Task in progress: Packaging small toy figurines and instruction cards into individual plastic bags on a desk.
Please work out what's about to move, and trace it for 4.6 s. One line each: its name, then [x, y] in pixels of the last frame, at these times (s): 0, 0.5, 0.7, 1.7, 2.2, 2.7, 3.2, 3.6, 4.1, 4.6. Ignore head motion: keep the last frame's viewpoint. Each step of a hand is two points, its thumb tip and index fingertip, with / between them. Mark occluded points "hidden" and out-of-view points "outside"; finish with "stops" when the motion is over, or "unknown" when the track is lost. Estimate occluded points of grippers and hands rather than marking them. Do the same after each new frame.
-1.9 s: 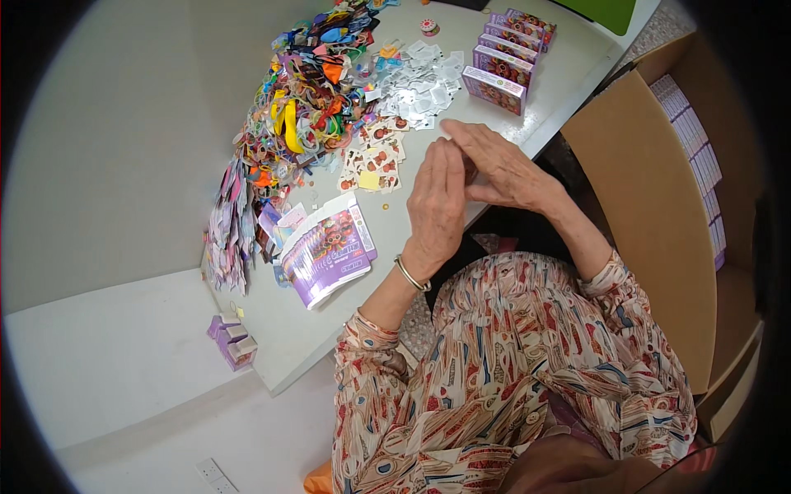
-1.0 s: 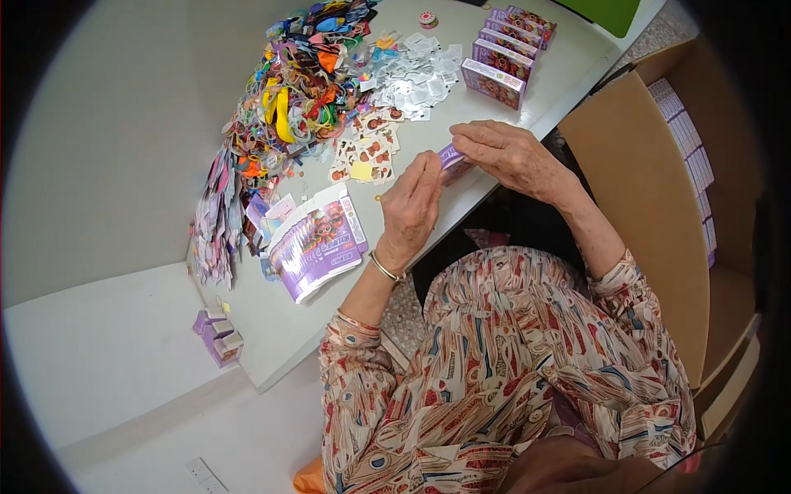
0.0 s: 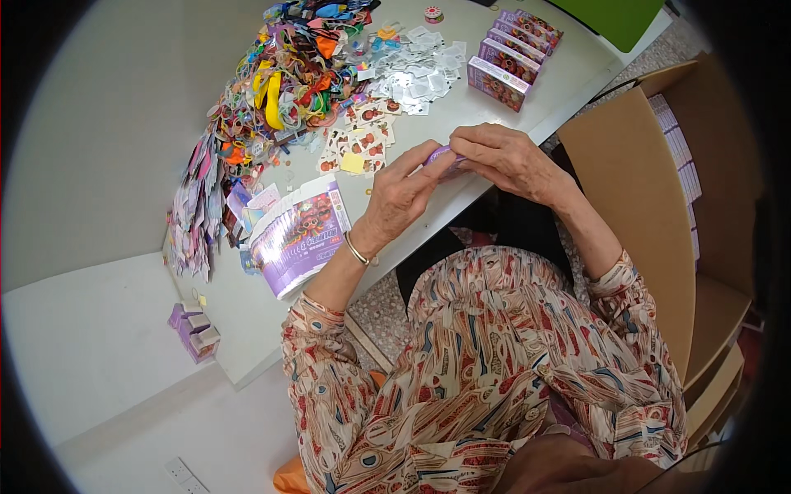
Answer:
purple toy box: [446, 162] [451, 160] [450, 164] [445, 164] [447, 172] [443, 180] [447, 180] [446, 182] [449, 169] [453, 171]
left hand: [430, 177]/[454, 155] [433, 177]/[446, 150] [432, 175]/[446, 152] [418, 160]/[422, 154] [420, 174]/[422, 158] [424, 161]/[428, 155] [426, 157]/[431, 151] [427, 158]/[431, 151] [425, 178]/[425, 163] [434, 178]/[434, 159]
right hand: [469, 167]/[455, 144] [470, 166]/[452, 143] [468, 166]/[449, 144] [448, 191]/[445, 126] [448, 200]/[446, 133] [453, 206]/[443, 141] [451, 207]/[442, 140] [449, 205]/[438, 138] [447, 194]/[445, 128] [452, 192]/[448, 136]

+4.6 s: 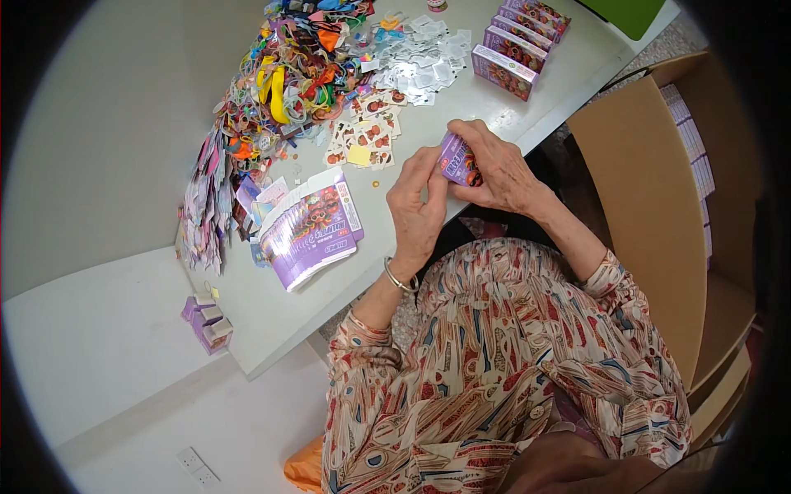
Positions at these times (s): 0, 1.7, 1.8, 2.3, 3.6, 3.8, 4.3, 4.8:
purple toy box: [460, 162] [452, 161] [451, 160] [474, 110] [515, 54] [519, 44] stops
purple toy box: [313, 227] [313, 227] [313, 227] [313, 227] [313, 227] [316, 220] [338, 204] [435, 153]
row of purple toy boxes: [519, 42] [519, 42] [519, 42] [519, 42] [535, 17] [538, 6] stops
left hand: [440, 170]/[440, 150] [440, 173]/[437, 151] [441, 176]/[440, 153] [440, 139]/[426, 118] [371, 212]/[353, 197] [356, 225]/[319, 181] [322, 178]/[316, 183] [417, 144]/[407, 140]
right hand: [459, 183]/[454, 127] [470, 156]/[455, 141] [471, 157]/[459, 143] [486, 123]/[489, 91] [522, 50]/[528, 19] [521, 37]/[535, 4] [400, 209]/[417, 145] [426, 182]/[449, 118]

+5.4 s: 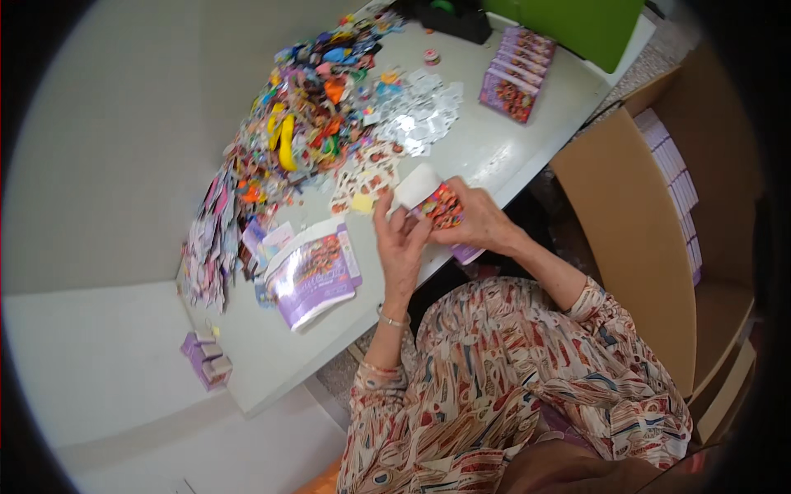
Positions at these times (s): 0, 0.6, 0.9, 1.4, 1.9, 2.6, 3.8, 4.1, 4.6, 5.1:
purple toy box: [445, 212] [455, 232] [453, 224] [455, 225] [457, 222] [447, 230] [461, 181] [453, 185] [434, 192] [437, 190]
pale pink instruction card: [278, 236] [278, 236] [278, 236] [278, 236] [278, 236] [278, 236] [278, 236] [278, 236] [280, 235] [279, 198]
left hand: [430, 222]/[400, 190] [437, 248]/[424, 198] [438, 239]/[426, 201] [427, 215]/[428, 201] [430, 228]/[429, 204] [424, 236]/[412, 209] [387, 209]/[373, 203] [371, 204]/[366, 204] [288, 240]/[275, 227] [263, 198]/[263, 201]
right hand: [433, 233]/[449, 194] [449, 263]/[451, 215] [446, 249]/[453, 209] [448, 251]/[454, 208] [449, 249]/[454, 206] [444, 253]/[448, 210] [468, 208]/[473, 152] [462, 211]/[466, 156] [450, 217]/[448, 166] [446, 217]/[447, 169]

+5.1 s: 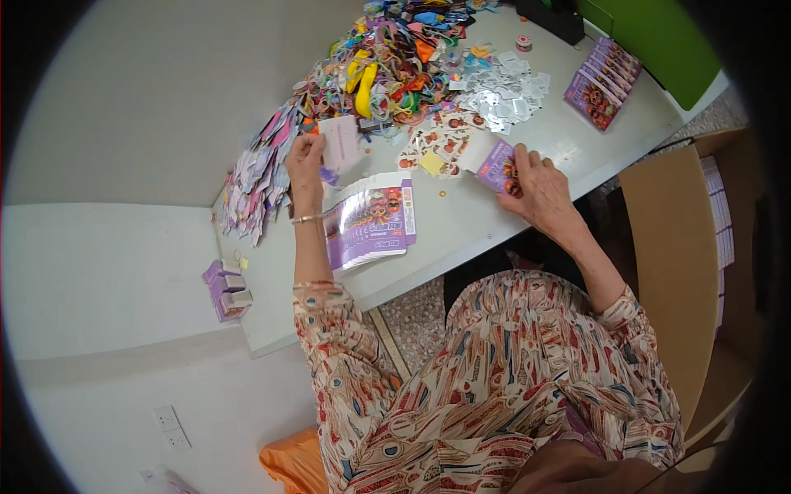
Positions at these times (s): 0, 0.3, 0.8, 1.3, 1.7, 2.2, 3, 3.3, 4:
purple toy box: [503, 169] [491, 175] [491, 178] [486, 168] [482, 164] [483, 168] [487, 165] [490, 164] [505, 181]
pale pink instruction card: [340, 143] [431, 165] [463, 166] hidden hidden hidden hidden hidden hidden
pale translucent loop band: hidden hidden hidden [361, 116] [375, 115] [458, 149] hidden hidden hidden
yellow ribbon: [365, 91] [365, 91] [365, 91] [365, 91] [365, 91] [365, 91] [356, 88] [386, 123] [501, 157]
left hand: [323, 141]/[322, 144] [413, 150]/[411, 149] [453, 162]/[450, 151] [365, 110]/[355, 105] [366, 106]/[366, 104] [449, 141]/[449, 134] [349, 107]/[339, 105] [361, 116]/[368, 104] [473, 164]/[472, 153]
right hand: [506, 198]/[517, 151] [499, 202]/[504, 149] [499, 208]/[507, 156] [491, 194]/[505, 147] [488, 194]/[501, 148] [486, 199]/[501, 155] [487, 195]/[506, 154] [490, 195]/[508, 154] [506, 211]/[526, 173]

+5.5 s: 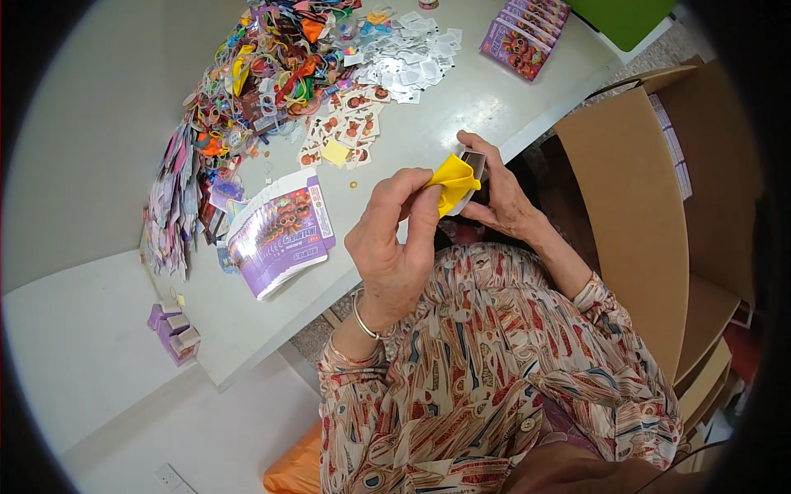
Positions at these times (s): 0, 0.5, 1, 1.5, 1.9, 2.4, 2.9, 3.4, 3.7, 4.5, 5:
purple toy box: [471, 180] [468, 171] [450, 150] [436, 146] [447, 143] [443, 137] [445, 138] [471, 120] [475, 119] [462, 124] [461, 129]
yellow ribbon: [454, 182] [431, 156] [425, 133] [419, 126] [440, 116] [445, 106] [455, 99] hidden hidden hidden hidden
yellow-backed sticker: hidden hidden [331, 143] [323, 142] [309, 130] [321, 105] [419, 116] [451, 105] [455, 106] [438, 111] hidden
small silver packet: hidden hidden hidden hidden hidden hidden hidden hidden [409, 68] [427, 98] [429, 108]
left hand: [429, 193]/[423, 175] [446, 179]/[442, 157] [344, 155]/[332, 142] [341, 151]/[323, 141] [321, 128]/[306, 130] [340, 102]/[323, 101] [419, 116]/[415, 108] [420, 79]/[415, 76] [421, 74]/[408, 72] [422, 110]/[416, 106] [423, 112]/[424, 106]
right hand: [457, 204]/[469, 139] [454, 197]/[472, 137] [452, 179]/[467, 118] [445, 176]/[455, 120] [451, 174]/[465, 120] [449, 169]/[464, 118] [448, 172]/[466, 121] [477, 156]/[499, 112] [481, 153]/[500, 112] [467, 159]/[486, 109] [463, 163]/[484, 109]

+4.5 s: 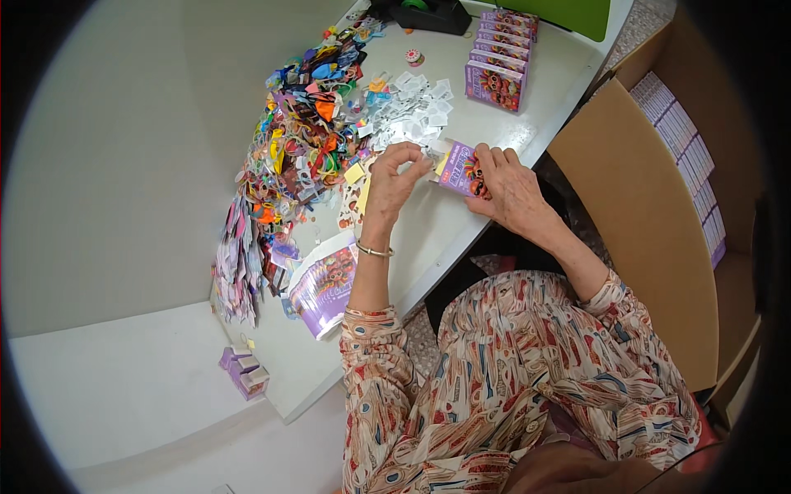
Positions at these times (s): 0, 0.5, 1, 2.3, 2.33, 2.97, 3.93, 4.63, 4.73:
purple toy box: [465, 170] [464, 175] [463, 174] [483, 164] [481, 163] [479, 165] [461, 169] [455, 184] [451, 184]
left hand: [430, 166]/[424, 163] [430, 168]/[431, 161] [400, 146]/[398, 140] [425, 126]/[415, 117] [426, 128]/[416, 120] [424, 126]/[417, 122] [421, 180]/[417, 168] [437, 190]/[433, 177] [434, 191]/[429, 177]
right hand: [476, 201]/[482, 152] [472, 206]/[480, 152] [469, 204]/[478, 151] [492, 191]/[503, 145] [491, 191]/[502, 146] [488, 192]/[497, 147] [468, 201]/[468, 139] [455, 206]/[450, 151] [452, 207]/[446, 150]

